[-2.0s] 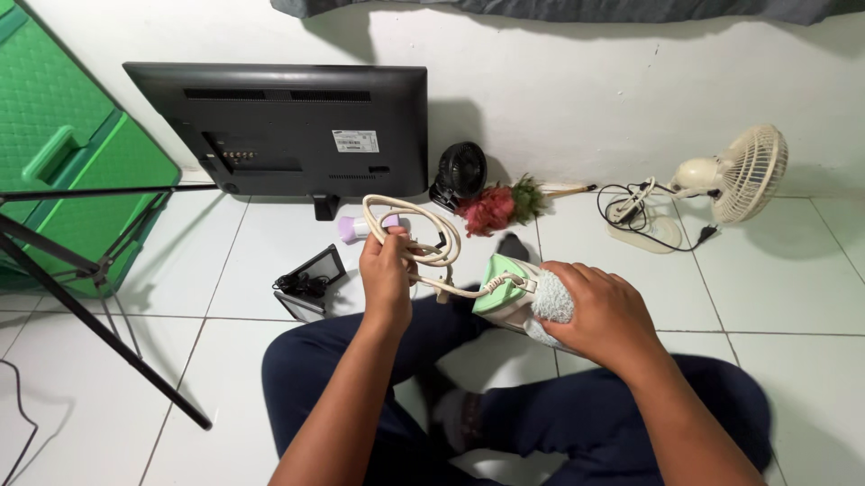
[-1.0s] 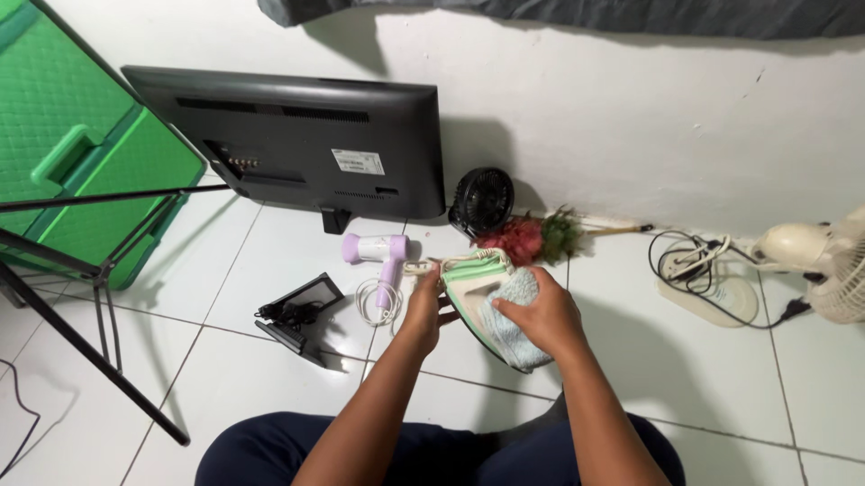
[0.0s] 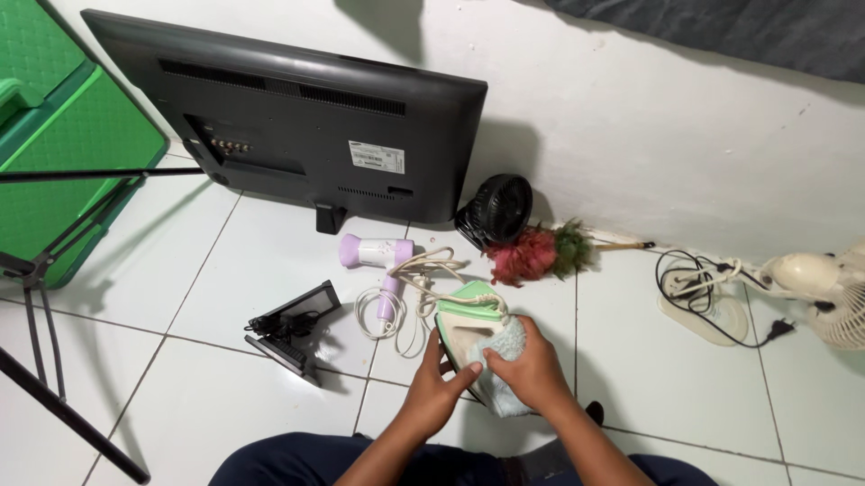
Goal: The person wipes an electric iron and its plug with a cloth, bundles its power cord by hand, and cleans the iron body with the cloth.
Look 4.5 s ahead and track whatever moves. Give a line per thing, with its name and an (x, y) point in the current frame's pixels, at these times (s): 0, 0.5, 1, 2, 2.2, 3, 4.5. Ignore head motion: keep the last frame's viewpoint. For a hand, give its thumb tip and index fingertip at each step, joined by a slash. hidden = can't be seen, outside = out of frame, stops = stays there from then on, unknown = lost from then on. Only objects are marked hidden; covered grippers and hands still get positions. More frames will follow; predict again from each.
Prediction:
green and white electric iron: (476, 340) (485, 349) (479, 350) (466, 360) (468, 357) (481, 377) (494, 377)
light blue cloth: (501, 360) (516, 375) (514, 382) (514, 375) (534, 353) (526, 401) (521, 367)
left hand: (479, 367)/(448, 320) (465, 361)/(450, 341) (469, 350)/(446, 329) (451, 342)/(432, 325) (444, 337)/(428, 322) (464, 367)/(444, 351) (472, 370)/(465, 371)
right hand: (485, 352)/(507, 320) (500, 350)/(507, 326) (499, 362)/(497, 335) (521, 341)/(501, 325) (557, 324)/(532, 321) (489, 384)/(499, 346) (510, 356)/(519, 326)

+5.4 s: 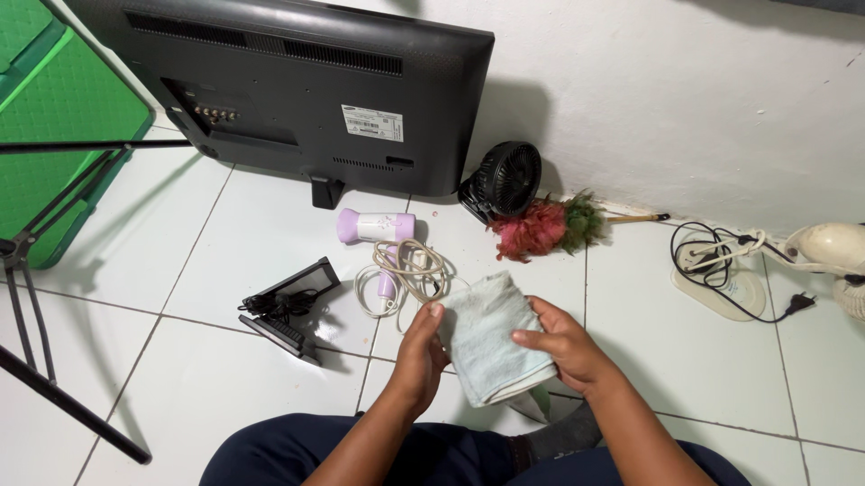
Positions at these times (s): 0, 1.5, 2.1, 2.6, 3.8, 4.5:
light blue cloth: (495, 337) (479, 334) (482, 336) (483, 339) (485, 355) (472, 356)
left hand: (437, 310)/(456, 302) (478, 341)/(482, 333) (475, 341)/(479, 335) (477, 344)/(478, 337) (438, 336)/(432, 304) (462, 342)/(447, 340)
right hand: (514, 335)/(505, 305) (479, 363)/(481, 317) (497, 338)/(483, 319) (502, 338)/(487, 321) (544, 316)/(550, 290) (481, 337)/(484, 325)

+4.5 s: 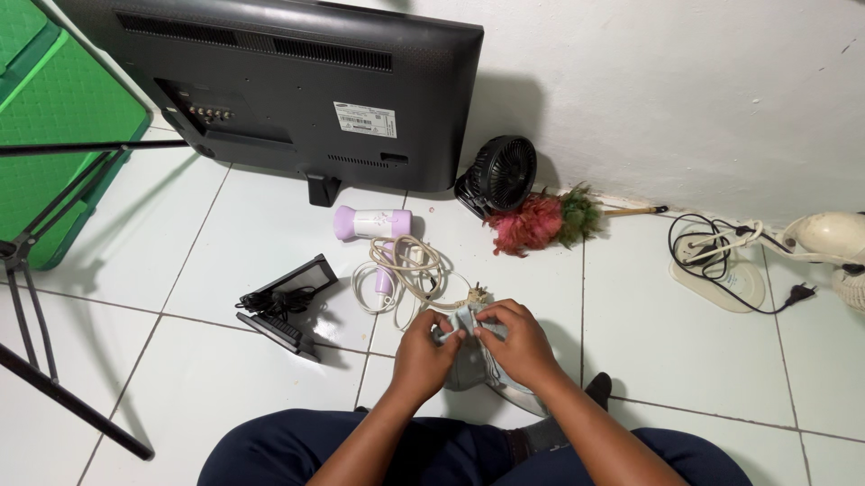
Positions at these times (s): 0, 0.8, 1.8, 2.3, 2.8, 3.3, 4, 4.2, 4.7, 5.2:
light blue cloth: (469, 350) (467, 349) (464, 350) (458, 334) (488, 349) (487, 370) stops
left hand: (458, 337)/(444, 335) (462, 326)/(459, 315) (456, 320)/(450, 318) (416, 295)/(422, 295) (460, 355)/(441, 311) (493, 444)/(461, 370) outside/(447, 419) outside/(452, 417) stops
right hand: (478, 331)/(481, 319) (479, 329)/(482, 326) (474, 340)/(482, 323) (475, 351)/(480, 321) (523, 353)/(521, 338) (495, 438)/(510, 372) outside/(542, 413) outside/(543, 414) outside/(542, 409) outside/(538, 410)

